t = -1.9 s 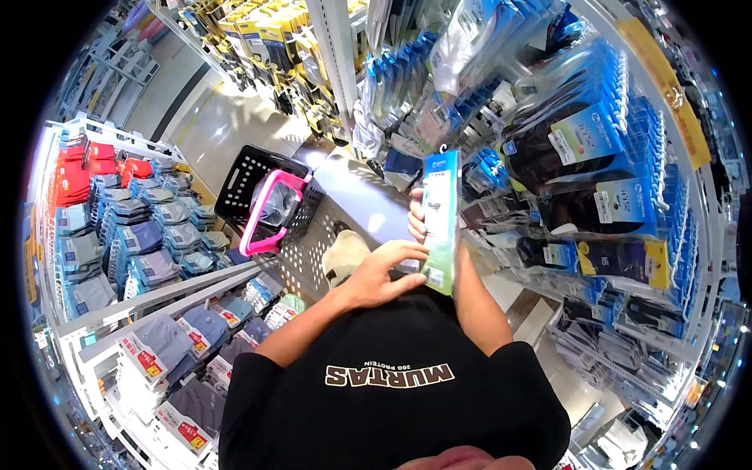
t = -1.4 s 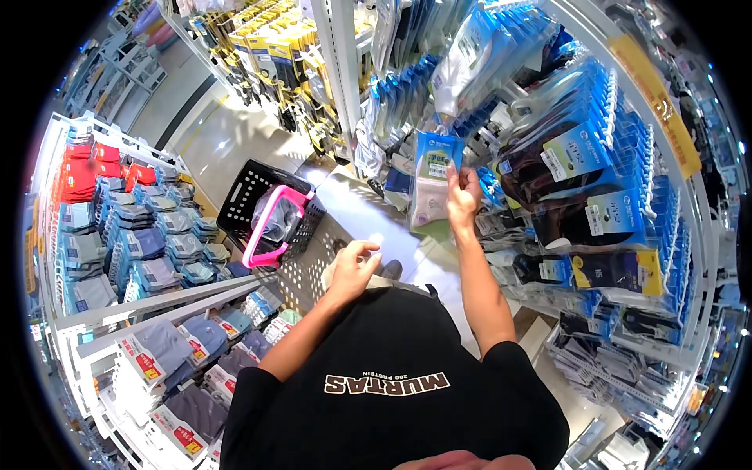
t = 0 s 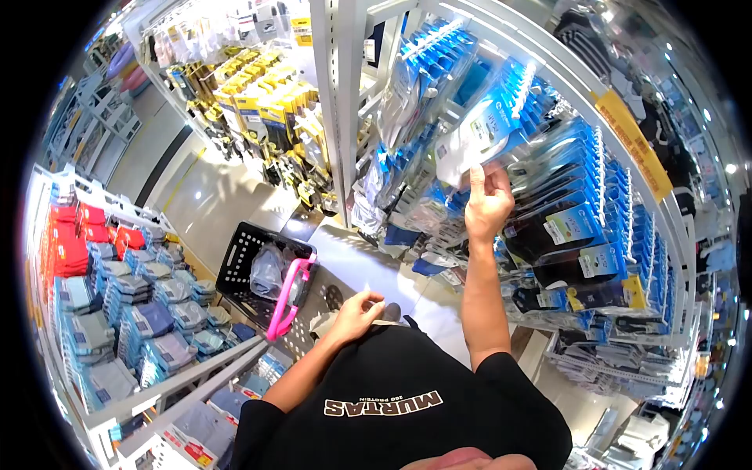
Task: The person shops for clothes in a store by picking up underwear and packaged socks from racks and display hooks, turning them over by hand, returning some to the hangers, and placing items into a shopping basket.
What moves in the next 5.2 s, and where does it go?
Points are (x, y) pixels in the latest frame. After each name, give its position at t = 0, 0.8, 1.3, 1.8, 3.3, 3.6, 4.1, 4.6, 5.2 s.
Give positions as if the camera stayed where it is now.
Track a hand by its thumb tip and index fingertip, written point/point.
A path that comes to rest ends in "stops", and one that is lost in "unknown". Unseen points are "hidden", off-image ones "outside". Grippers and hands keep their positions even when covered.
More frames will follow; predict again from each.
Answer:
white socks in blue package: (476, 139) (381, 228) (386, 249) (486, 218) (486, 149) stops
light gray socks in blue package: (403, 103) (403, 103) (403, 103) (403, 103) (378, 118) (357, 160) (330, 216) (356, 230) (412, 142)
left hand: (383, 305)/(381, 299) (345, 261)/(354, 255) (356, 312)/(367, 282) (342, 284)/(346, 275) (311, 271)/(314, 263) (295, 240)/(312, 242) (310, 249)/(319, 242) (329, 307)/(340, 273) (310, 270)/(313, 262)
right hand: (478, 168)/(483, 162) (400, 238)/(400, 229) (393, 231)/(358, 223) (507, 216)/(501, 215) (390, 143)/(392, 144) (371, 184)/(372, 180) (351, 224)/(351, 216) (365, 217)/(339, 210) (434, 150)/(439, 152)

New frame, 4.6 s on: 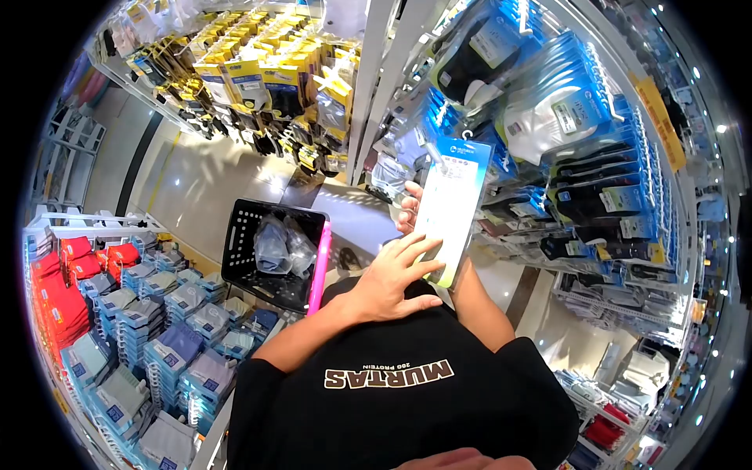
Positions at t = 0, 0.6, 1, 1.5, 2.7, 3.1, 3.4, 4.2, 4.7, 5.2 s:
light gray socks in blue package: (451, 211) (512, 118) (490, 78) (473, 63) stops
lavender-gray socks in blue package: (417, 136) (417, 136) (417, 136) (417, 136) (400, 218) (439, 228) (445, 184) (419, 137) stops
black shopping basket with pink handle: (275, 253) (275, 253) (275, 253) (275, 253) (275, 253) (275, 253) (273, 253) (269, 255) (269, 266) (287, 296)
left hand: (435, 300)/(442, 261) (384, 257)/(381, 246) (390, 266)/(387, 254) (387, 266)/(385, 254) (385, 244)/(390, 236) (399, 259)/(404, 250) (337, 236)/(332, 229) (340, 242)/(333, 235) (311, 296)/(305, 297) (341, 317)/(327, 317)
right hand: (441, 191)/(409, 185) (533, 129)/(533, 129) (509, 97)/(513, 99) (445, 142)/(452, 136) (428, 195)/(418, 191) (434, 197)/(411, 195) (465, 164)/(472, 157) (401, 197)/(408, 190) (320, 291)/(297, 283) (338, 306)/(331, 300)

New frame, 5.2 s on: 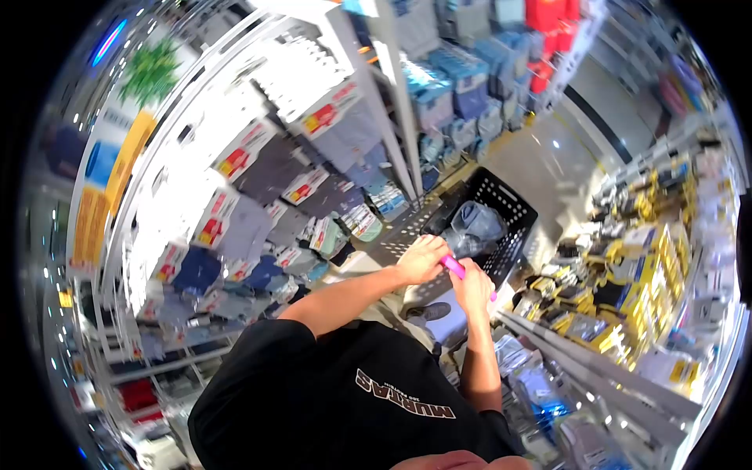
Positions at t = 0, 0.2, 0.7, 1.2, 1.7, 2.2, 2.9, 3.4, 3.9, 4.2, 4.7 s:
black shopping basket with pink handle: (479, 229) (453, 241) (410, 271) (369, 312) (387, 295) (367, 297) stops
gray-blue underwear on card hanger: hidden hidden (146, 345) (146, 345) (146, 345) (146, 345) (149, 352) (161, 363) (186, 367) (184, 363) (187, 361)
left hand: (441, 267)/(449, 255) (428, 279)/(437, 258) (324, 336)/(325, 334) (289, 381)/(292, 381) (270, 381)/(275, 383) (165, 368)/(165, 369) (142, 365)/(143, 361) (147, 367)/(149, 360) (175, 378)/(178, 369) stops
right hand: (455, 270)/(463, 267) (444, 281)/(452, 277) (431, 290)/(443, 288) (344, 306)/(347, 294) (347, 336)/(353, 331) (274, 323)/(276, 320) (280, 319)/(282, 319) (217, 352)/(215, 344) (179, 364)/(181, 359) (171, 359)/(173, 350) (181, 363)/(182, 360)

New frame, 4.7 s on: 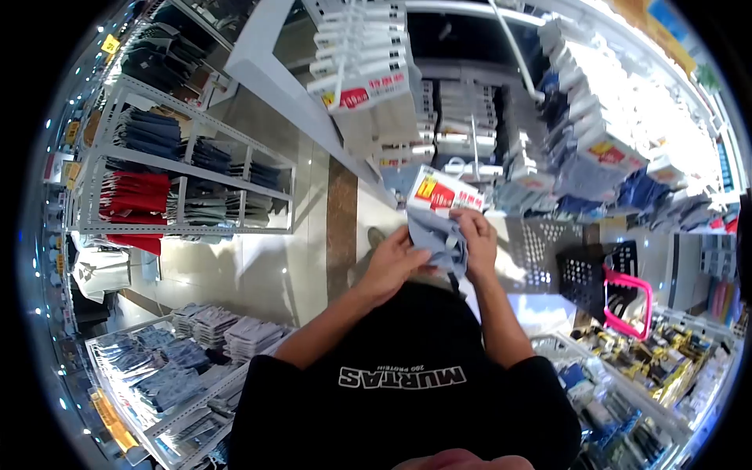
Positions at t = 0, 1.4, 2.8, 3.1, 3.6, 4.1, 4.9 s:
gray-blue underwear on card hanger: (442, 219) (418, 159) (375, 120) stops
light blue underwear on card hanger: hidden hidden (404, 178) (405, 216) (437, 244) (431, 239) (440, 236)
left hand: (424, 248)/(428, 226) (319, 168)/(310, 155) (273, 62)/(245, 42) (295, 109)/(246, 81) (427, 256)/(429, 253) (425, 251)/(433, 252) (418, 250)/(424, 248)
right hand: (456, 222)/(450, 214) (431, 173)/(418, 164) (415, 182)/(415, 166) (422, 215)/(420, 198) (457, 224)/(461, 206) (431, 263)/(435, 239) (464, 236)/(456, 235)

